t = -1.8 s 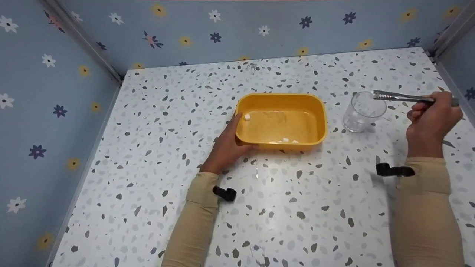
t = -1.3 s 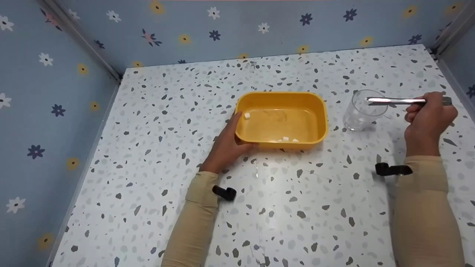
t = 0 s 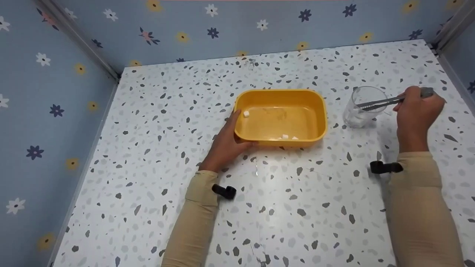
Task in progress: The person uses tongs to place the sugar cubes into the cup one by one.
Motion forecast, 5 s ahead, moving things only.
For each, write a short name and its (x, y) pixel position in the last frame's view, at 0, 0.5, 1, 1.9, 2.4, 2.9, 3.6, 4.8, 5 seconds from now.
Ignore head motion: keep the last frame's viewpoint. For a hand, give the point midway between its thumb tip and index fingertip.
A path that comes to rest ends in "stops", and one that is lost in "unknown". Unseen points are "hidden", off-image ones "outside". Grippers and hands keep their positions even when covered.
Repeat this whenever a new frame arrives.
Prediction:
metal tongs: (394, 100) (395, 98) (398, 93) (391, 90) (380, 93) (373, 94) (352, 98) (311, 104) (306, 104)
right hand: (400, 88) (406, 87) (408, 84) (401, 79) (389, 82) (381, 84) (358, 85) (316, 92) (310, 93)

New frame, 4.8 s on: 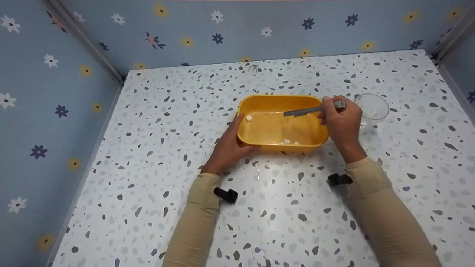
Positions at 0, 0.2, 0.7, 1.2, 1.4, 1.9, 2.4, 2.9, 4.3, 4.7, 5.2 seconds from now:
metal tongs: (314, 110) (309, 110) (298, 111) (291, 111) (286, 113) (277, 116) (270, 120) (268, 123) stops
right hand: (319, 98) (313, 99) (300, 100) (290, 102) (283, 105) (270, 111) (264, 116) (264, 125) (268, 126) stops

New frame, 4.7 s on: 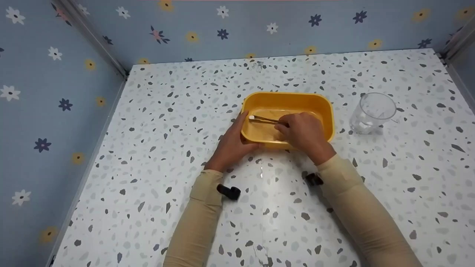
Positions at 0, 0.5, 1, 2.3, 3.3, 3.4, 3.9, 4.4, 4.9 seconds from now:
metal tongs: (272, 121) (272, 121) (275, 121) (275, 120) (280, 121) (282, 118) (286, 118) stops
white sugar cube: (252, 117) (252, 118) (256, 117) (272, 115) stops
right hand: (272, 125) (272, 124) (276, 123) (278, 121) (277, 122) (279, 120) (285, 121) stops

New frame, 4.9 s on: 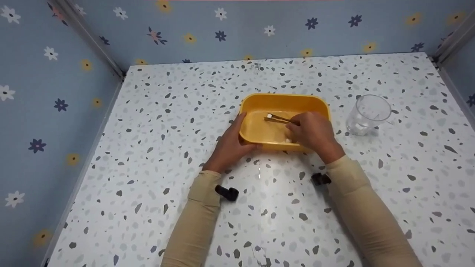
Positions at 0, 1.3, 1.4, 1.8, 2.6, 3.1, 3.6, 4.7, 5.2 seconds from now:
metal tongs: (284, 120) (286, 117) (286, 116) (288, 115) (302, 118) (310, 120) (330, 112) (383, 100) (390, 105)
white sugar cube: (269, 116) (270, 112) (269, 111) (271, 109) (282, 111) (289, 113) (310, 103) (363, 89) (370, 96)
right hand: (283, 124) (286, 120) (286, 118) (288, 116) (305, 120) (313, 120) (334, 113) (387, 104) (393, 110)

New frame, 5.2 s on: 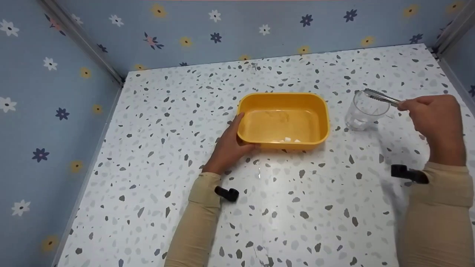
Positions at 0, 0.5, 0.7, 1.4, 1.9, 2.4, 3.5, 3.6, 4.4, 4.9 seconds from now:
metal tongs: (387, 99) (382, 106) (379, 108) (380, 105) (382, 101) (372, 98) (327, 122) (325, 125) (318, 139) (316, 140)
white sugar cube: (367, 91) (362, 100) hidden hidden hidden hidden hidden hidden hidden hidden
right hand: (391, 104) (388, 108) (386, 112) (387, 110) (391, 109) (380, 103) (331, 122) (329, 125) (319, 138) (319, 139)

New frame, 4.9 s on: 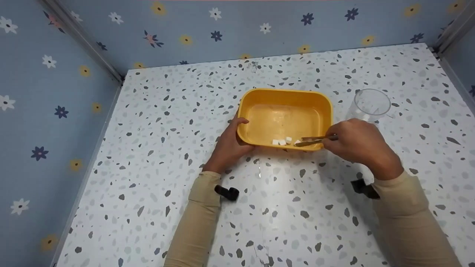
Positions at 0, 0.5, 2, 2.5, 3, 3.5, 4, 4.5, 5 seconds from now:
metal tongs: (317, 139) (317, 140) (315, 137) (317, 132) (320, 125) (326, 118) (320, 115) (328, 110) (347, 103)
white sugar cube: (298, 142) (298, 141) (297, 137) (299, 129) (300, 122) (303, 113) (296, 111) (304, 105) (322, 96)
right hand: (320, 138) (319, 138) (318, 136) (320, 129) (323, 124) (327, 118) (328, 116) (337, 111) (357, 107)

